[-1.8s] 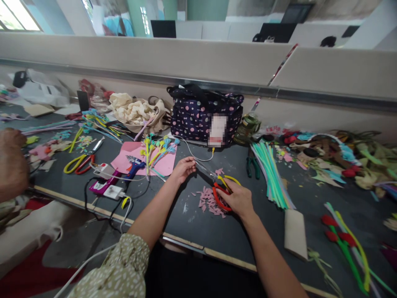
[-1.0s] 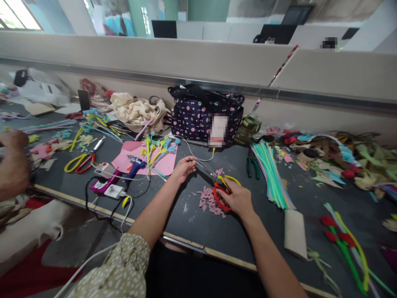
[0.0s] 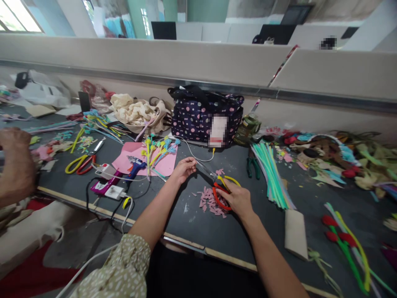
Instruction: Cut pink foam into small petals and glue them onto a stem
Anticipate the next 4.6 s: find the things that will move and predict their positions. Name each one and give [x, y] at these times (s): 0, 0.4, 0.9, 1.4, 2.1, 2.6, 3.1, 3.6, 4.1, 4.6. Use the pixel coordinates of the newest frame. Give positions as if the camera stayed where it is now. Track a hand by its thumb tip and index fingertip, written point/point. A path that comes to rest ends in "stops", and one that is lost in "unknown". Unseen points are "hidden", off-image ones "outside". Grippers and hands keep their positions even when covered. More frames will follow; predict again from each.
red and yellow handled scissors: [218, 183] [218, 179] [222, 178] [219, 180] [220, 179] [219, 178] [218, 181] [223, 184] [232, 178] [232, 178]
small pink foam piece: [194, 162] [193, 160] [193, 160] [196, 160] [190, 157] [181, 153] [176, 153] [186, 155] [211, 178] hidden
left hand: [198, 163]/[194, 162] [195, 160]/[192, 159] [194, 160]/[191, 159] [196, 160]/[193, 160] [190, 158]/[187, 158] [181, 153]/[178, 154] [178, 151]/[175, 153] [188, 155]/[186, 155] [210, 180]/[211, 178] [213, 178]/[218, 173]
right hand: [219, 189]/[221, 179] [218, 187]/[224, 176] [222, 185]/[227, 176] [220, 187]/[224, 177] [221, 186]/[225, 177] [220, 186]/[224, 176] [219, 187]/[222, 179] [226, 185]/[222, 181] [234, 178]/[229, 179] [234, 177]/[229, 179]

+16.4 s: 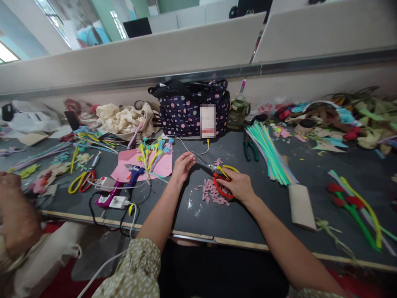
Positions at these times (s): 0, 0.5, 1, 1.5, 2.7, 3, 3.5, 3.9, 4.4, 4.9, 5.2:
red and yellow handled scissors: [216, 173] [221, 171] [227, 165] [231, 161] [227, 165] [222, 170] [217, 172] stops
small pink foam piece: [192, 155] [194, 155] [208, 166] hidden hidden hidden hidden hidden hidden hidden hidden
small pink foam piece: hidden hidden hidden [218, 161] [204, 159] [193, 155] stops
left hand: [193, 156]/[190, 154] [196, 158]/[194, 155] [210, 169]/[210, 166] [208, 173]/[223, 167] [205, 160]/[204, 161] [195, 155]/[193, 155] stops
right hand: [219, 178]/[220, 168] [222, 174]/[227, 164] [227, 169]/[232, 161] [230, 166]/[233, 161] [227, 169]/[230, 163] [222, 174]/[225, 165] [220, 178]/[221, 167] stops

